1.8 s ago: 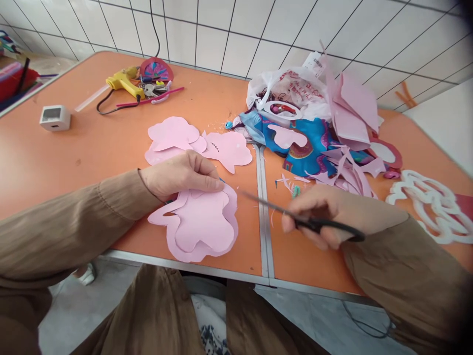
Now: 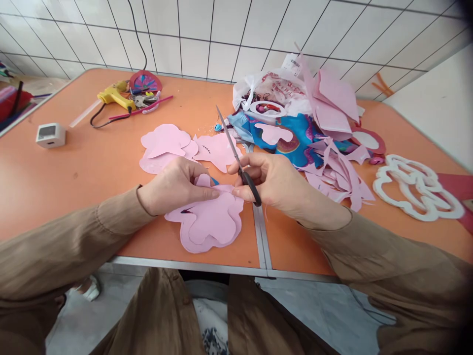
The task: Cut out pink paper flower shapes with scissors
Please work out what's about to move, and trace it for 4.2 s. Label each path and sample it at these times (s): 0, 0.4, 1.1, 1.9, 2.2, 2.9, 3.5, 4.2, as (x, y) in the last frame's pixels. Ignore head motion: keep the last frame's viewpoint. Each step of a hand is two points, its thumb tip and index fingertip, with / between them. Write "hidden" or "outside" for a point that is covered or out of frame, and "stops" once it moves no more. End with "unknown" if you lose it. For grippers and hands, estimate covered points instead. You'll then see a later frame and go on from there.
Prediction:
black-handled scissors: (242, 169) (242, 168) (241, 169) (239, 171) (239, 172) (240, 169) (288, 206) (282, 207)
left hand: (218, 193)/(201, 196) (220, 193)/(201, 195) (221, 195)/(195, 200) (218, 191)/(210, 203) (222, 192)/(210, 205) unknown
right hand: (229, 194)/(229, 177) (230, 194)/(230, 176) (229, 194)/(230, 176) (223, 197)/(228, 179) (225, 201)/(225, 178) (228, 196)/(227, 176) (314, 221)/(282, 224) (299, 215)/(275, 224)

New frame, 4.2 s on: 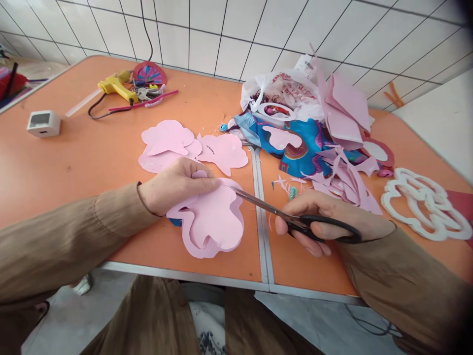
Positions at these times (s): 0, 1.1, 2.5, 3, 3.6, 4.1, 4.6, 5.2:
black-handled scissors: (290, 219) (284, 217) (283, 217) (283, 223) (282, 226) (282, 226) (283, 229) (283, 232)
layered pink paper flower cutout: (210, 215) (212, 213) (209, 212) (207, 215) (203, 219) (203, 221) (202, 225) (201, 231)
left hand: (219, 184)/(200, 195) (218, 182)/(195, 191) (218, 181)/(203, 195) (221, 187)/(204, 196) (222, 192)/(204, 200) (223, 193)/(200, 200) (221, 193)/(202, 203) (222, 202)/(199, 207)
right hand: (311, 231)/(280, 236) (307, 229)/(276, 235) (305, 231)/(275, 236) (302, 242)/(276, 240) (301, 245)/(277, 243) (302, 244)/(277, 243) (307, 250)/(281, 248) (299, 256)/(279, 251)

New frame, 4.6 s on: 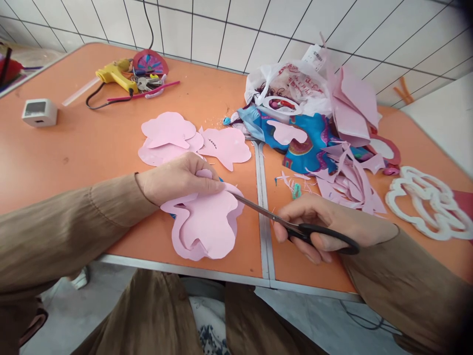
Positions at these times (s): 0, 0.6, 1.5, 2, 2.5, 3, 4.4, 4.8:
black-handled scissors: (287, 225) (287, 228) (287, 229) (294, 226) (287, 180) (252, 178) (251, 169) (251, 168)
layered pink paper flower cutout: (203, 219) (202, 226) (200, 226) (202, 224) (208, 224) (210, 226) (213, 218) (214, 216)
left hand: (223, 188)/(203, 197) (224, 197)/(200, 201) (225, 198)/(194, 194) (224, 196)/(205, 203) (234, 195)/(202, 198) (231, 198)/(211, 202) (233, 161)/(214, 190) (234, 174)/(197, 185)
right hand: (312, 247)/(283, 244) (303, 252)/(280, 247) (303, 253)/(282, 248) (308, 255)/(288, 243) (273, 215)/(266, 191) (240, 210)/(235, 186) (237, 198)/(232, 176) (239, 195)/(236, 176)

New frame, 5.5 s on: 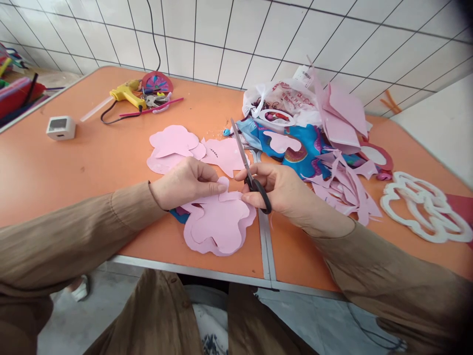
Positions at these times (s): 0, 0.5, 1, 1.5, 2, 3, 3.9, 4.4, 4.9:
black-handled scissors: (249, 175) (249, 178) (248, 178) (245, 179) (245, 179) (310, 218) (294, 223) (283, 225) (281, 230)
layered pink paper flower cutout: (217, 220) (217, 220) (216, 221) (216, 222) (217, 225) (213, 218) (209, 225) (203, 231) (199, 233)
left hand: (227, 188)/(203, 195) (229, 194)/(211, 200) (227, 196)/(212, 205) (228, 198)/(212, 206) (230, 201)/(215, 206) (224, 198)/(215, 200) (225, 207)/(212, 209) (224, 208)/(208, 213) (224, 214)/(202, 211)
right hand: (239, 199)/(236, 183) (232, 201)/(235, 185) (233, 201)/(234, 186) (229, 203)/(232, 184) (232, 200)/(230, 187) (346, 248)/(292, 234) (321, 242)/(287, 242) (308, 244)/(280, 243) (314, 259)/(280, 249)

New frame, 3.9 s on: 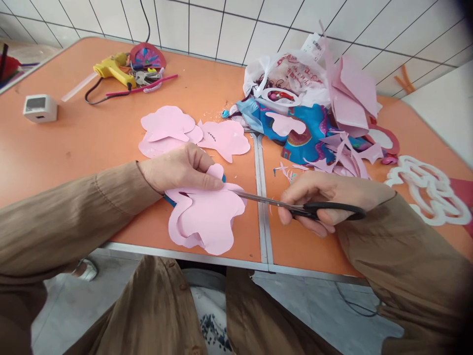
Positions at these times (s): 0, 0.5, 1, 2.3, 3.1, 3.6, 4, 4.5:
black-handled scissors: (294, 208) (283, 210) (281, 215) (277, 215) (276, 218) (277, 220) stops
layered pink paper flower cutout: (205, 212) (199, 218) (195, 220) (192, 223) (192, 227) stops
left hand: (222, 193)/(209, 195) (221, 193)/(204, 199) (221, 200)/(198, 197) (224, 203)/(199, 200) (224, 206)/(198, 205) (222, 211)/(199, 208) (222, 207)/(195, 201) (227, 203)/(205, 203)
right hand: (323, 226)/(286, 227) (309, 229)/(279, 228) (315, 244)/(278, 234) (309, 229)/(272, 235) (306, 231)/(273, 238) (308, 233)/(275, 240) (310, 234)/(277, 239) (327, 237)/(280, 240)

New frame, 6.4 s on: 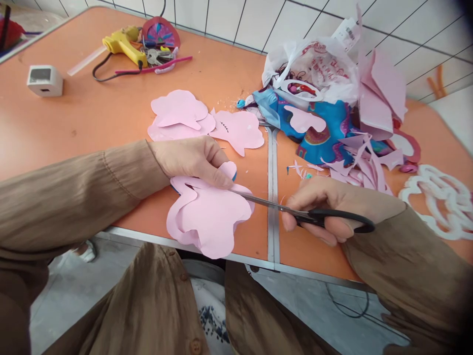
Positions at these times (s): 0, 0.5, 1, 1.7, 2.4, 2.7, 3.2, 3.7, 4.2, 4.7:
black-handled scissors: (296, 213) (296, 214) (294, 216) (301, 219) (302, 219) (296, 220) (291, 219) (291, 218) (297, 224) (358, 194)
layered pink paper flower cutout: (209, 212) (206, 214) (204, 216) (204, 216) (204, 217) (204, 221) (204, 222) (205, 221) (209, 218) (229, 184)
left hand: (242, 191)/(214, 188) (239, 196)/(212, 190) (234, 195)/(210, 191) (235, 199)/(207, 188) (237, 197)/(210, 190) (238, 202)/(210, 194) (240, 205)/(213, 198) (241, 204)/(212, 197) (241, 197)/(214, 193) (243, 157)/(225, 166)
right hand: (341, 234)/(288, 232) (339, 236)/(287, 233) (337, 236)/(287, 235) (357, 247)/(297, 239) (361, 247)/(299, 238) (341, 249)/(293, 240) (320, 252)/(286, 237) (319, 255)/(286, 236) (331, 262)/(288, 240) (373, 229)/(335, 210)

